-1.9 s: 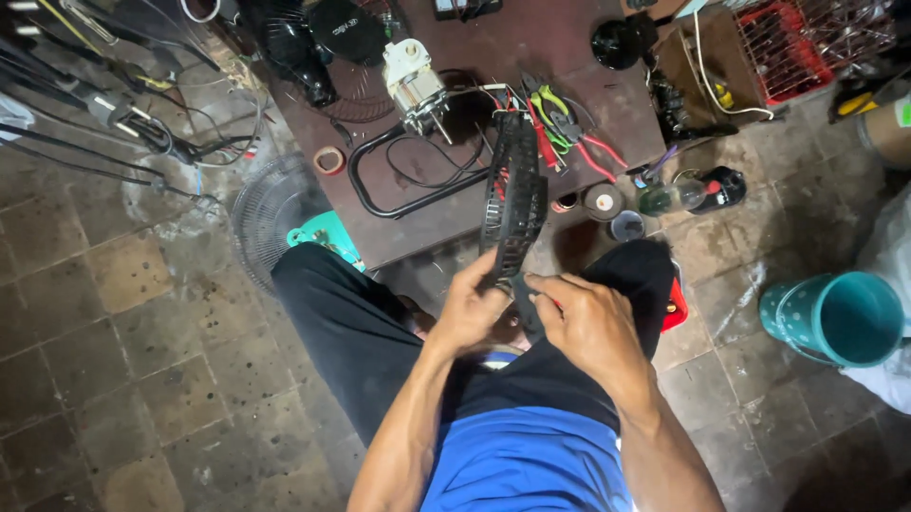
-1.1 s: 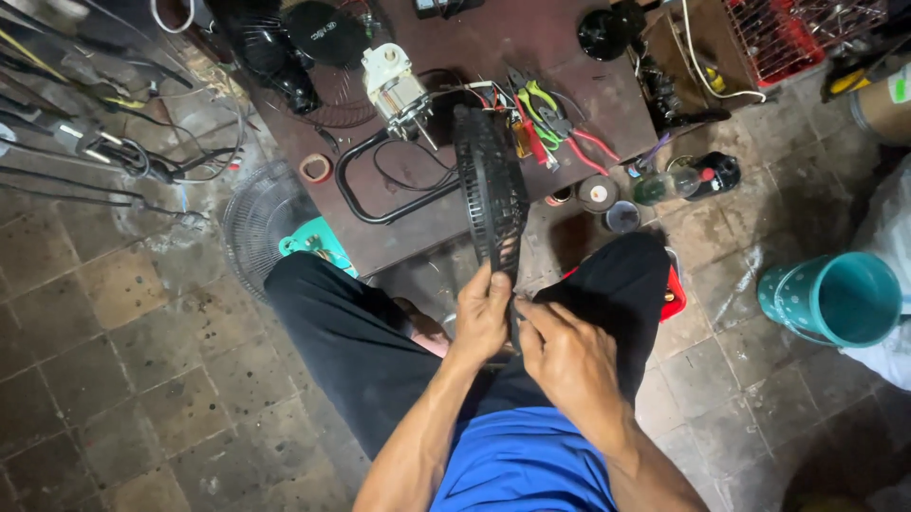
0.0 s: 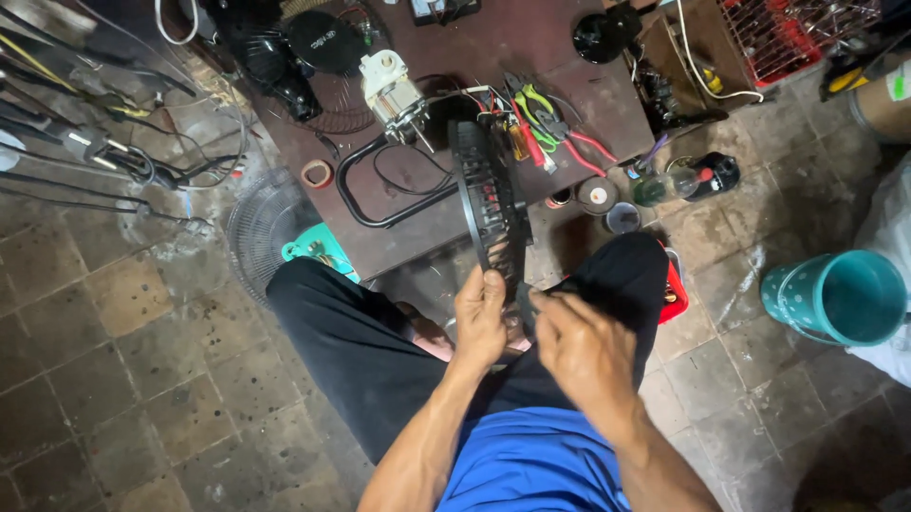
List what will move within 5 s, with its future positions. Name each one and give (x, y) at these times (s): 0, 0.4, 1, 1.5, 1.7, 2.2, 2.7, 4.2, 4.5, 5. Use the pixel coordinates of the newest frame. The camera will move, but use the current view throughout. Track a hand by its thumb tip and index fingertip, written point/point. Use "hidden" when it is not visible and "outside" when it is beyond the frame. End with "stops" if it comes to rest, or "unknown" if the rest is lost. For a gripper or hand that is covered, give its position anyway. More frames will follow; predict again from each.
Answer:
black plastic fan guard: (490, 203) (471, 195) (495, 191) (494, 175) (487, 170) (489, 181) (482, 180) (536, 190) (528, 196) (512, 177)
dark cloth wrapped over a red-handled tool: (527, 310) (554, 311) (577, 344) (547, 355) (533, 348) (535, 351) (567, 353) (529, 346) (543, 351) (536, 357)
left hand: (495, 275)/(517, 262) (480, 276)/(484, 247) (493, 268)/(510, 229) (493, 284)/(509, 240) (492, 283)/(509, 248) (487, 285)/(500, 246) (452, 283)/(473, 245) (470, 293)/(493, 261) (458, 283)/(481, 256) (457, 280)/(480, 253)
right hand: (542, 318)/(530, 301) (573, 320)/(567, 296) (595, 342)/(588, 312) (569, 327)/(547, 312) (552, 320)/(537, 301) (555, 324)/(539, 311) (590, 333)/(571, 312) (549, 319)/(534, 307) (567, 325)/(541, 308) (559, 331)/(536, 317)

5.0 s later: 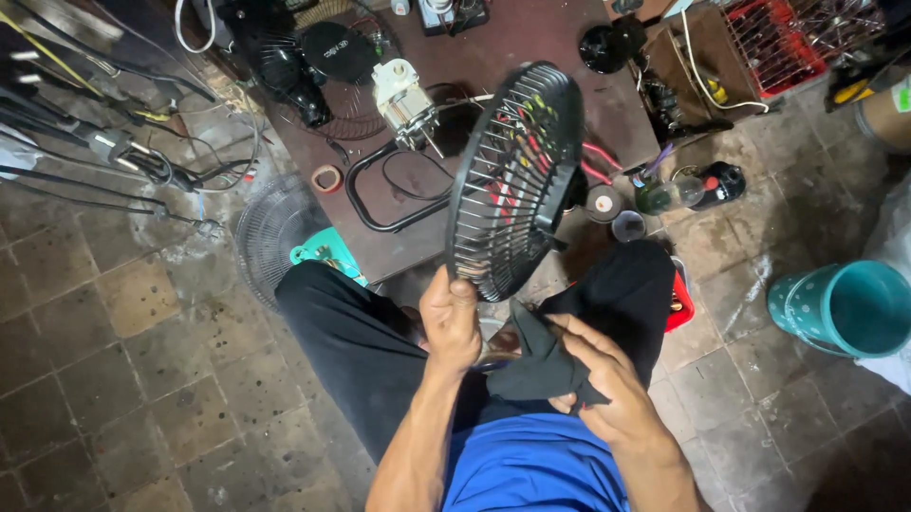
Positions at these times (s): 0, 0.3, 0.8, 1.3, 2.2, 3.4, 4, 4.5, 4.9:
black plastic fan guard: (518, 182) (535, 188) (507, 187) (536, 195) (557, 210) (512, 187) (551, 213) (520, 197) (524, 197)
dark cloth wrapped over a red-handled tool: (541, 361) (535, 355) (548, 362) (535, 353) (540, 350) (548, 359) (542, 337) (543, 354) (514, 342)
left hand: (463, 283)/(486, 257) (477, 289)/(494, 260) (461, 281)/(480, 263) (477, 288)/(496, 265) (497, 303)/(517, 281) (458, 285)/(485, 287) (493, 298)/(511, 301) (476, 292)/(487, 260) (492, 300)/(509, 272)
right hand: (564, 336)/(542, 321) (555, 326)/(532, 314) (569, 335)/(546, 318) (555, 324)/(535, 314) (558, 320)/(537, 311) (579, 326)/(566, 342) (552, 306)/(557, 320) (569, 318)/(547, 320) (536, 313)/(527, 315)

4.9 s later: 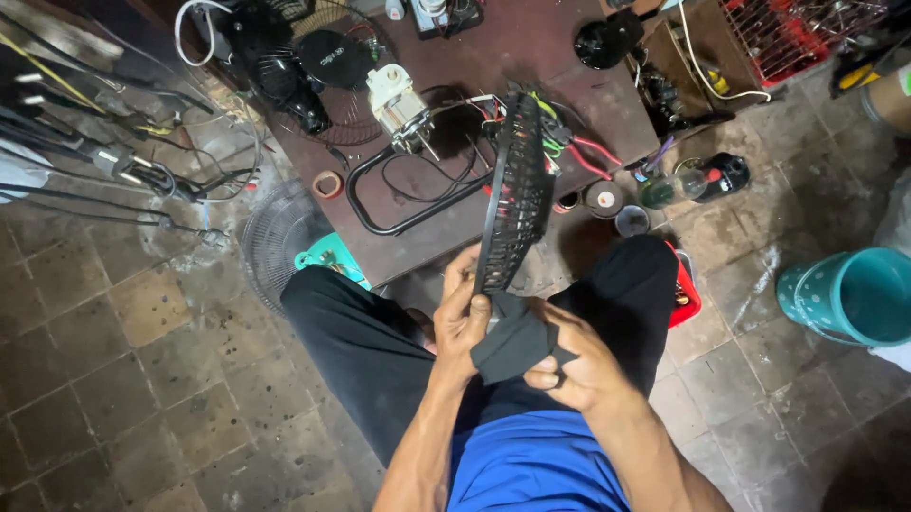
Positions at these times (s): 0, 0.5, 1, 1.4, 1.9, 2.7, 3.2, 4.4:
black plastic fan guard: (517, 196) (494, 201) (496, 196) (508, 203) (495, 194) (509, 197) (495, 194) (497, 193)
dark cloth wrapped over a red-handled tool: (512, 340) (540, 350) (543, 331) (534, 319) (508, 323) (526, 314) (523, 334) (521, 330)
left hand: (487, 299)/(504, 271) (505, 304)/(512, 285) (515, 305)/(517, 278) (514, 296)/(512, 271) (511, 281)/(500, 258) stops
right hand: (534, 311)/(525, 313) (560, 317)/(541, 319) (555, 298)/(553, 307) (547, 287)/(552, 300) (514, 300)/(506, 294) (540, 283)/(534, 286) (534, 304)/(529, 305) (538, 301)/(532, 303)

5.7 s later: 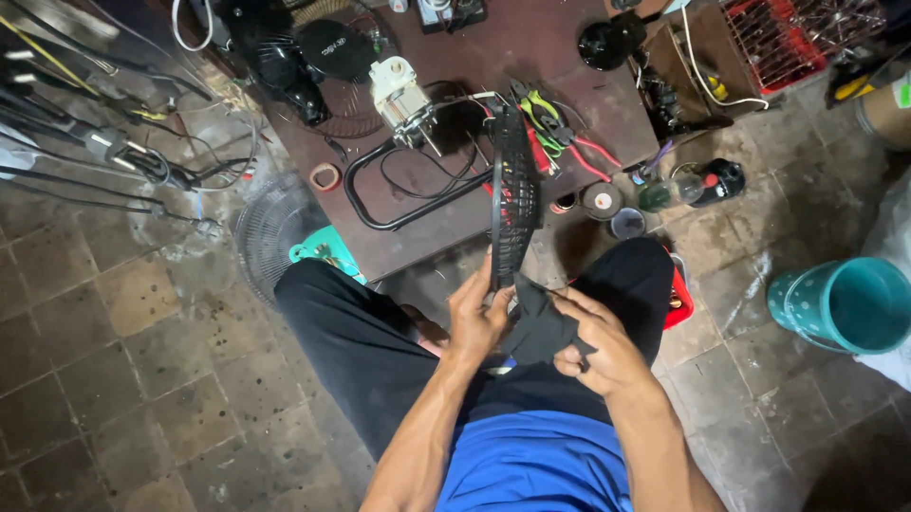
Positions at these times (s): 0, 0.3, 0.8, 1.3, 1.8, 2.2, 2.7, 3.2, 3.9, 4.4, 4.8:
black plastic fan guard: (514, 196) (516, 199) (511, 205) (487, 181) (511, 186) (503, 185) (512, 189) (502, 186) (502, 182) (513, 181) (491, 183)
dark cloth wrapped over a red-handled tool: (539, 326) (523, 316) (527, 315) (521, 317) (515, 309) (517, 314) (519, 309) (504, 312) (512, 311) (524, 296) (524, 317)
left hand: (517, 284)/(497, 248) (506, 291)/(490, 253) (527, 299)/(508, 259) (522, 264)/(509, 256) (525, 282)/(507, 243) (518, 273)/(500, 241) (513, 271)/(501, 238) (514, 277)/(498, 239) (513, 276)/(484, 235) (510, 274)/(515, 270) (502, 274)/(498, 288)
right hand: (555, 298)/(550, 293) (538, 283)/(537, 290) (537, 285)/(536, 290) (537, 290)/(532, 293) (524, 283)/(521, 289) (529, 285)/(526, 288) (533, 282)/(530, 285) (521, 280)/(517, 287) (527, 284)/(522, 284) (538, 267)/(536, 272) (534, 294)/(530, 294)

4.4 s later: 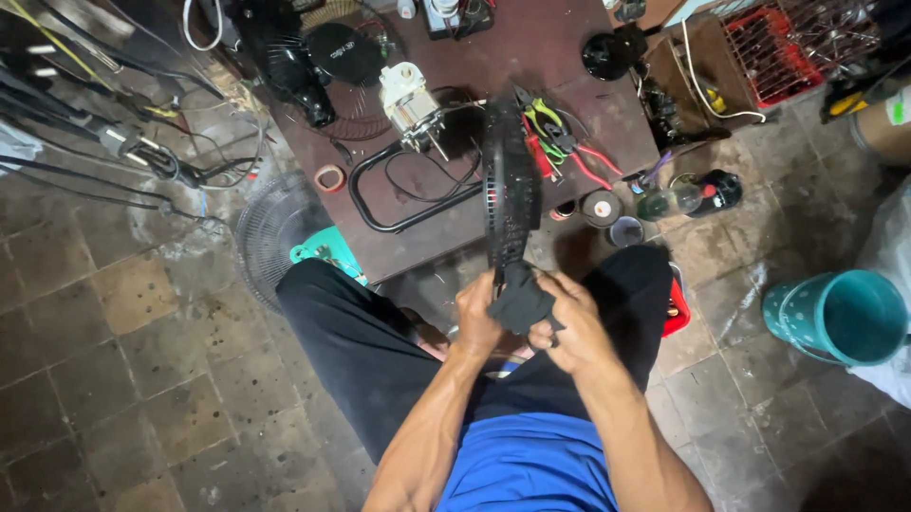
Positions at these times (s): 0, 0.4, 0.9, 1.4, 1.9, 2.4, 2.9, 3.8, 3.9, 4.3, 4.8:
black plastic fan guard: (511, 188) (490, 190) (491, 195) (491, 196) (495, 197) (505, 194) (509, 194) (488, 200) (476, 200) (494, 224) (510, 227)
dark cloth wrapped over a red-handled tool: (521, 302) (521, 323) (504, 321) (512, 326) (500, 327) (502, 324) (515, 312) (542, 293) (540, 294) (537, 304) (533, 309)
left hand: (506, 280)/(512, 276) (499, 280)/(495, 293) (508, 292)/(496, 292) (495, 283)/(499, 289) (502, 288)/(495, 289) (513, 286)/(506, 293) (504, 283)/(500, 297) (498, 267)/(479, 273) (491, 266)/(472, 270) (511, 283)/(481, 271) (521, 298)/(491, 281)
right hand: (535, 274)/(533, 278) (531, 300)/(527, 300) (514, 288)/(510, 295) (523, 295)/(518, 302) (513, 290)/(508, 297) (516, 289)/(514, 297) (526, 280)/(525, 290) (546, 284)/(547, 273) (544, 286)/(546, 270) (539, 304)/(542, 285) (535, 317)/(535, 301)

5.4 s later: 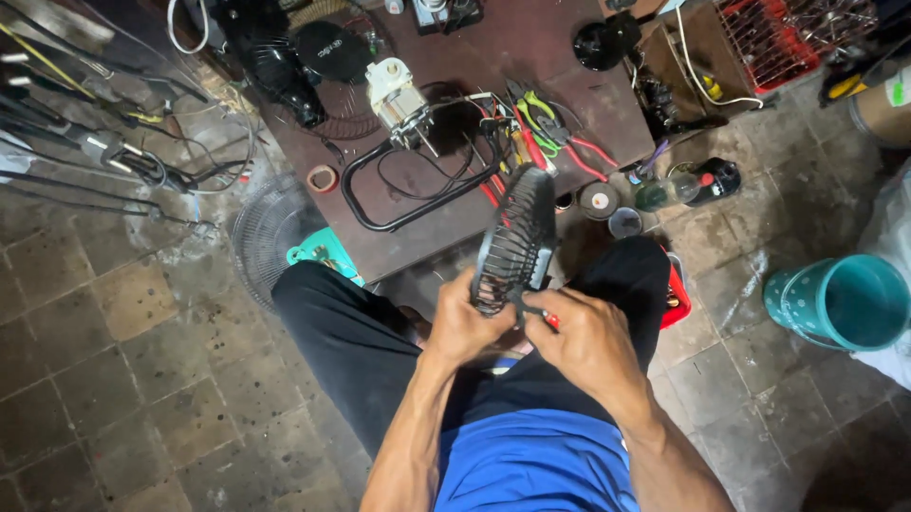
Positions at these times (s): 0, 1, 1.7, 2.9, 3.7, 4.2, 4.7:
black plastic fan guard: (515, 242) (518, 243) (515, 238) (493, 238) (490, 235) (501, 235) (495, 231)
left hand: (514, 310)/(498, 294) (495, 279)/(497, 293) (496, 280)/(495, 299) (456, 265)/(472, 285) (463, 271)/(469, 286) (478, 277)/(482, 291) (460, 269)/(474, 275)
right hand: (526, 315)/(524, 308) (538, 327)/(531, 312) (528, 330)/(522, 317) (533, 338)/(529, 324) (536, 337)/(527, 315) (524, 323)/(521, 303) (548, 335)/(540, 312)

